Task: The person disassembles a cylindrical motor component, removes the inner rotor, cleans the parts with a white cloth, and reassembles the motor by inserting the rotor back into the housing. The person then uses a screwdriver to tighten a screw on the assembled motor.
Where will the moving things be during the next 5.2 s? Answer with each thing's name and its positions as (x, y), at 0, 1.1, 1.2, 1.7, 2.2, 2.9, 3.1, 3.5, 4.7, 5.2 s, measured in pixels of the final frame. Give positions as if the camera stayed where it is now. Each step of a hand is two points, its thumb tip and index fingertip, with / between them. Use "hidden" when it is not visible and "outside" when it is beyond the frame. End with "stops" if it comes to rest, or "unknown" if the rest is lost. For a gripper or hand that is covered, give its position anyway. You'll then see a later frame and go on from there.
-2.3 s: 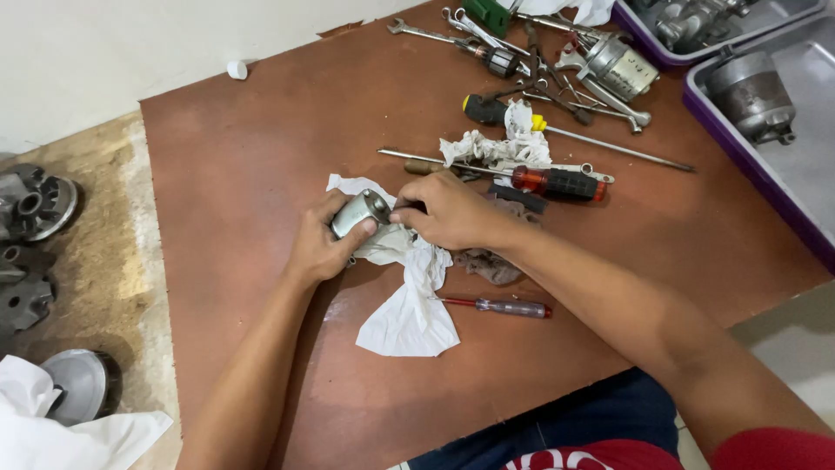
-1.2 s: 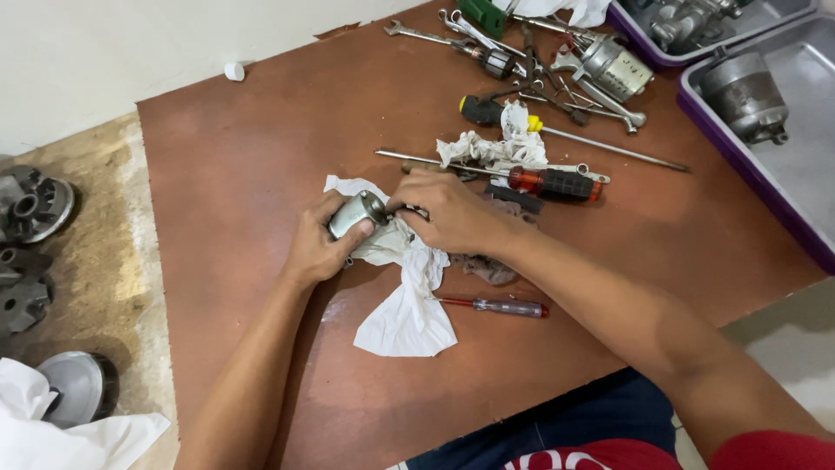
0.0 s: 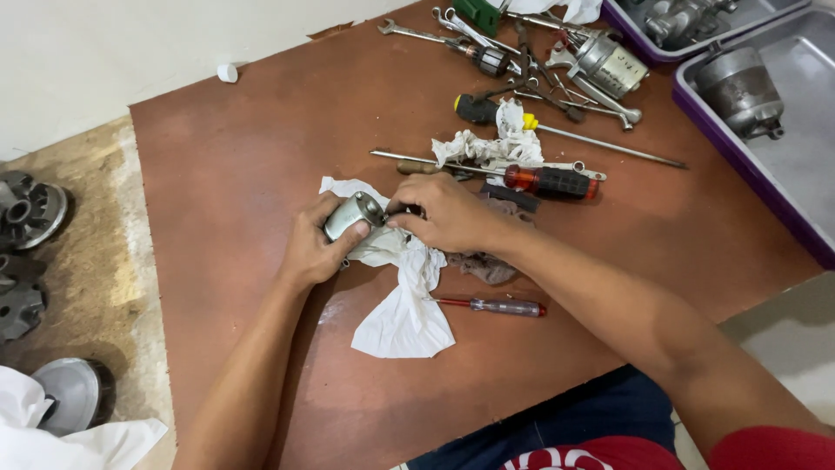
long thin steel bolt: (385, 219) (385, 219) (385, 219) (386, 218) (385, 219) (388, 216) (391, 209) (426, 225) (426, 266) (426, 266)
right hand: (393, 222)/(397, 218) (389, 224)/(389, 212) (386, 218)/(391, 217) (391, 221)/(387, 210) (390, 223)/(388, 214) (398, 215)/(389, 202) (405, 209)/(399, 201) (432, 216)/(431, 214) (368, 207)/(367, 197) (366, 205)/(365, 199)

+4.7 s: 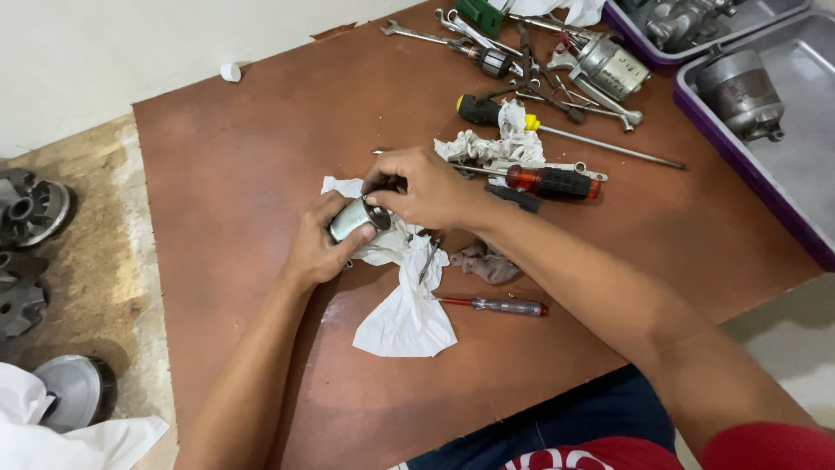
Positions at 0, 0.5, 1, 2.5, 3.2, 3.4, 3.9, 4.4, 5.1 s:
silver cylindrical motor housing: (357, 221) (357, 221) (369, 228) (396, 247) stops
long thin steel bolt: (370, 205) hidden hidden (421, 231) stops
small steel wrench: hidden hidden hidden (442, 223) (441, 189) (426, 192) (418, 196) (419, 193) (439, 197)
left hand: (374, 230)/(363, 212) (374, 232)/(363, 215) (391, 247)/(368, 217) (408, 272)/(384, 229) stops
right hand: (373, 203)/(371, 193) (371, 201)/(369, 196) (390, 212)/(395, 203) (467, 218)/(461, 205) (436, 181)/(443, 191) (417, 179)/(422, 192) (406, 181)/(415, 193) (408, 184)/(419, 197) (440, 196)/(434, 201)

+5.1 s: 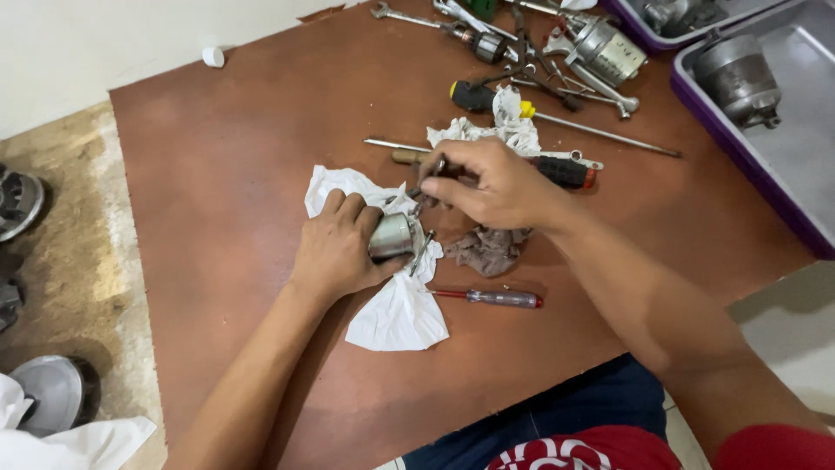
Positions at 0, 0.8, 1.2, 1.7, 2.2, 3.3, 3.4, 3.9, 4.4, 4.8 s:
right hand: (430, 182)/(424, 187) (423, 244)/(408, 234) (433, 187)/(433, 200) (416, 229)/(420, 223) (426, 228)/(411, 219) (420, 224)/(422, 225) (418, 230)/(421, 222) (420, 226)/(420, 224) (421, 231)/(422, 223) (421, 236)/(429, 225)

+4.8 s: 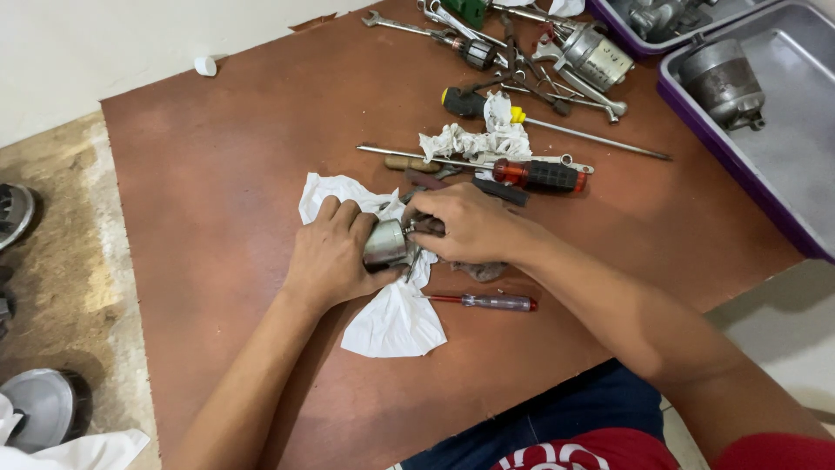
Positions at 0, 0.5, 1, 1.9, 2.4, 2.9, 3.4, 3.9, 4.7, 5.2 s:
long thin steel bolt: (410, 228) (410, 228) (410, 228) (410, 229) (409, 228) (411, 231) (413, 225) (445, 230) (434, 255) (431, 257)
left hand: (395, 270)/(370, 224) (395, 272)/(369, 225) (396, 271)/(369, 226) (397, 272)/(369, 226) (395, 271)/(369, 224) (396, 272)/(370, 225) (395, 270)/(370, 223) (397, 269)/(371, 222) (399, 272)/(374, 217) (378, 293)/(366, 173)
right hand: (414, 239)/(422, 228) (414, 240)/(414, 227) (417, 236)/(413, 225) (414, 236)/(413, 229) (416, 240)/(411, 223) (415, 242)/(413, 223) (430, 230)/(419, 204) (468, 216)/(456, 212) (445, 226)/(442, 221) (433, 225)/(428, 208)

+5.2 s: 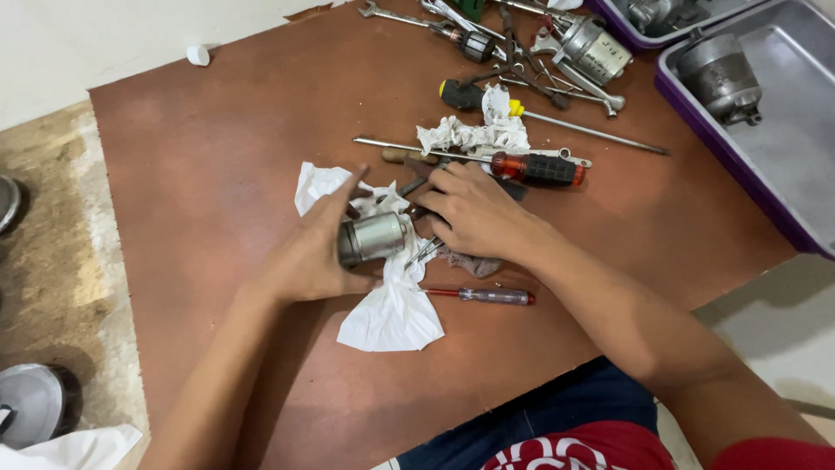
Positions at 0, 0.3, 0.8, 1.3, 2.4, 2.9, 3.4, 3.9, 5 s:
grey motor end cap with mounting lugs: (347, 243) (339, 241) (333, 244) (334, 229) (353, 210) (351, 218) (353, 214) (355, 209) (232, 195)
left hand: (375, 288)/(362, 166) (349, 298)/(345, 174) (278, 293)/(266, 138) (237, 180)/(217, 118) (380, 207)/(367, 163) (368, 196)/(369, 185) (370, 187)/(371, 181) (364, 181)/(368, 179) (224, 164)/(241, 161)
right hand: (431, 219)/(425, 202) (391, 265)/(385, 210) (363, 274)/(346, 214) (351, 260)/(346, 208) (358, 245)/(363, 189) (354, 255)/(368, 207) (361, 251)/(374, 196) (363, 248)/(383, 196) (365, 269)/(363, 211)

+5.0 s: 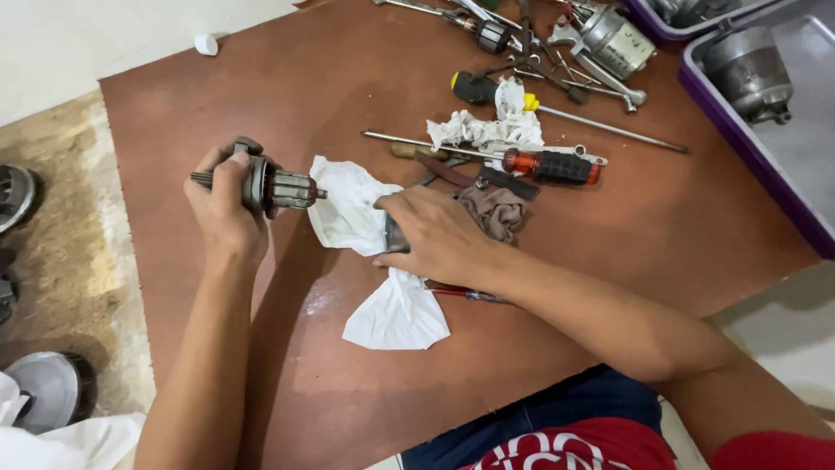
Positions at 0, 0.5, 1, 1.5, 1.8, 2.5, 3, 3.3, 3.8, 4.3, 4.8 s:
grey motor end cap with mounting lugs: (248, 183) (286, 198) (302, 196) (307, 198) (310, 199) (328, 233) (332, 232) (344, 234) (342, 228) (334, 223) (319, 207)
motor rotor with splined shaft: (292, 191) (327, 212) (338, 208) (342, 212) (344, 214) (377, 242) (379, 241) (386, 239) (384, 237) (378, 230) (355, 206)
left hand: (240, 152)/(257, 149) (284, 180)/(295, 159) (304, 171)/(314, 167) (311, 173)/(319, 174) (312, 175)/(322, 177) (342, 230)/(347, 188) (341, 228)/(350, 190) (329, 219)/(352, 192) (328, 210)/(352, 189) (315, 203)/(345, 185) (287, 184)/(337, 161)
right hand: (379, 260)/(379, 201) (374, 256)/(375, 189) (384, 248)/(358, 218) (391, 238)/(354, 215) (384, 244)/(363, 203) (383, 264)/(375, 223) (390, 262)/(379, 225) (372, 263)/(383, 228) (369, 265)/(386, 226) (372, 251)/(378, 218) (348, 232)/(351, 190)

